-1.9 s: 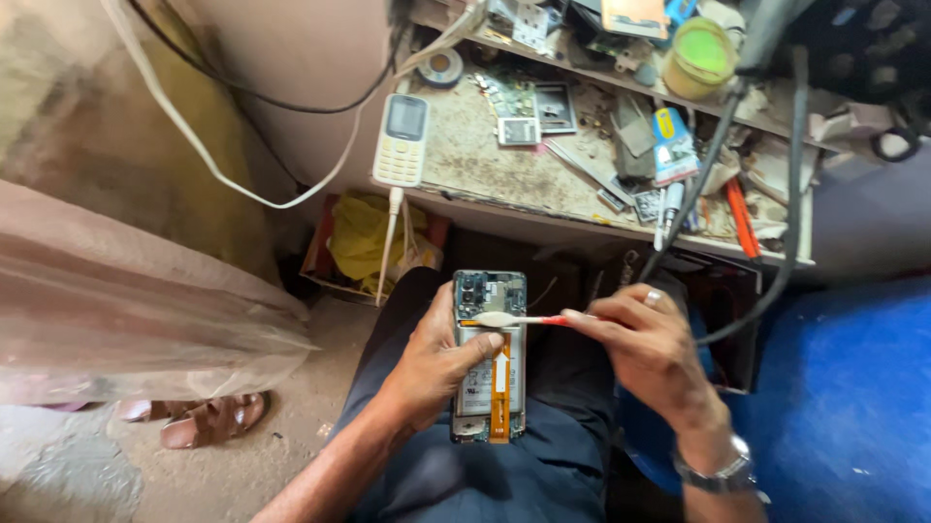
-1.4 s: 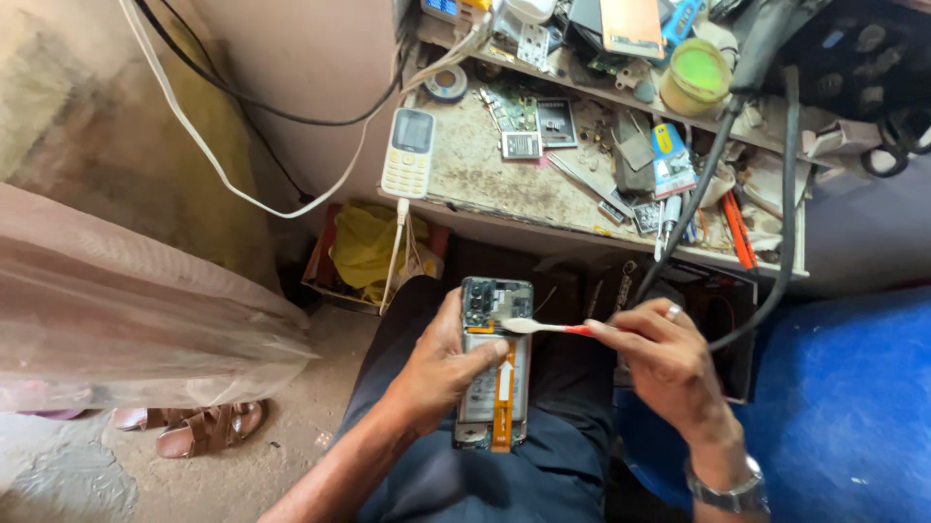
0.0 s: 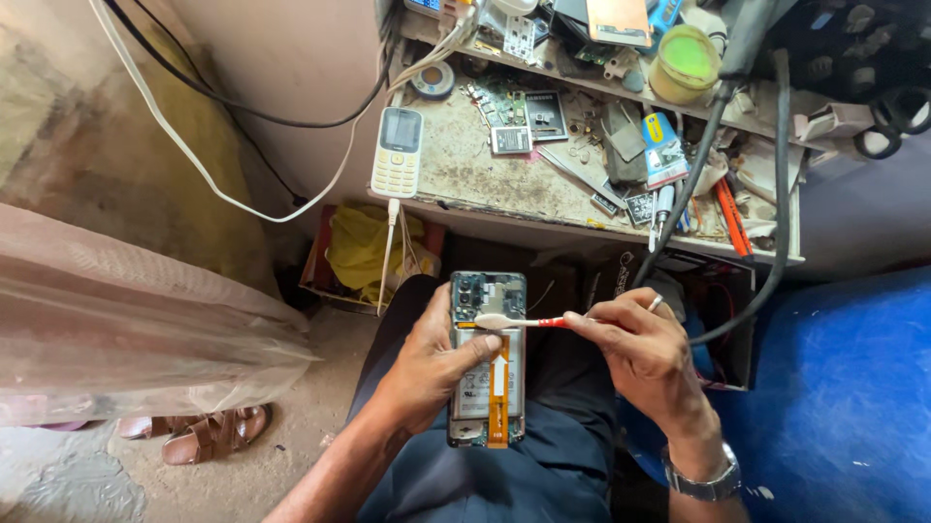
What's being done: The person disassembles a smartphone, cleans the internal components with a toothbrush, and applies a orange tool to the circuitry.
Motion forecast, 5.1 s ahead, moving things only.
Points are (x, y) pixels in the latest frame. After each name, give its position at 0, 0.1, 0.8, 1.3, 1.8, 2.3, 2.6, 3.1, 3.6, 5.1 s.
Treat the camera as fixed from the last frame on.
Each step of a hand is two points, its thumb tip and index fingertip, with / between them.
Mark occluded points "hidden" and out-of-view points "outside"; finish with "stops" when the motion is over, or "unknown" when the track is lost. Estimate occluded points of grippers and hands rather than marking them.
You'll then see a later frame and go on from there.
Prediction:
opened smartphone with exposed circuitry: (487, 357) (481, 356) (480, 357) (486, 365) (497, 347) (493, 324) (495, 322) (512, 234) (506, 179) (521, 181)
red and white toothbrush: (559, 323) (588, 317) (579, 303) (552, 296) (562, 271) (750, 197) (726, 177) (704, 179) stops
orange utility knife: (730, 216) (730, 216) (730, 216) (730, 216) (730, 216) (730, 216) (730, 216) (730, 216) (730, 216) (590, 199)
left hand: (498, 338)/(491, 297) (491, 336)/(485, 295) (489, 335)/(483, 294) (493, 348)/(486, 302) (505, 330)/(496, 291) (498, 300)/(492, 275) (499, 300)/(492, 274) (517, 216)/(496, 175) (514, 160)/(462, 94) (518, 163)/(487, 95)
right hand: (603, 330)/(581, 319) (624, 325)/(607, 311) (570, 347)/(559, 336) (530, 349)/(524, 351) (554, 309)/(541, 315) (739, 245)/(752, 216) (714, 209)/(725, 186) (648, 180)/(650, 166) (761, 214)/(768, 206) (597, 200)/(591, 172)

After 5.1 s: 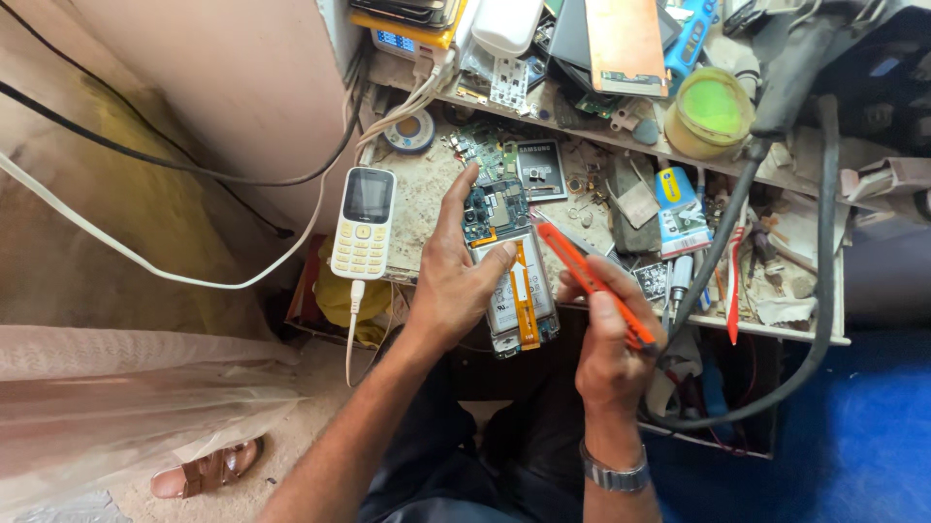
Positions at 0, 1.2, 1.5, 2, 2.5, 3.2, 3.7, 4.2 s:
orange utility knife: (594, 285) (561, 303) (562, 305) (559, 306) stops
right hand: (601, 295)/(594, 260) (553, 305)/(554, 278) (552, 305)/(551, 279) (548, 305)/(548, 283) stops

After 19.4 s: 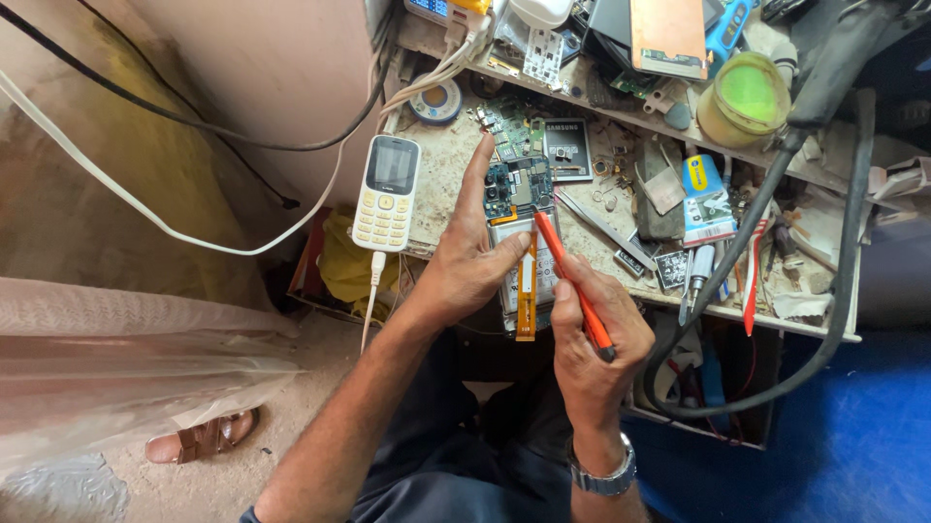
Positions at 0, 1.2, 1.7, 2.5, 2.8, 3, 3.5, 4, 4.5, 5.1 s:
opened smartphone with exposed circuitry: (522, 247) (522, 247) (523, 247) (521, 245) (522, 247) (520, 245) (521, 246) (526, 246) (507, 290) (515, 375)
orange utility knife: (575, 285) (575, 283) (579, 283) (576, 281) (573, 283) (567, 285) (562, 286) (683, 292) (782, 277) (767, 261)
left hand: (526, 235)/(486, 135) (527, 234)/(484, 135) (526, 235)/(484, 137) (525, 234)/(485, 135) (526, 235)/(484, 136) (526, 232)/(484, 136) (527, 232)/(483, 135) (524, 234)/(483, 134) (501, 278)/(467, 174) (514, 350)/(489, 254)
right hand: (566, 283)/(567, 258) (565, 281)/(571, 254) (569, 278)/(573, 252) (566, 279)/(571, 251) (564, 280)/(569, 251) (558, 282)/(557, 257) (555, 282)/(553, 257) (667, 292)/(690, 267) (749, 251)/(780, 223) (553, 367)/(552, 316)

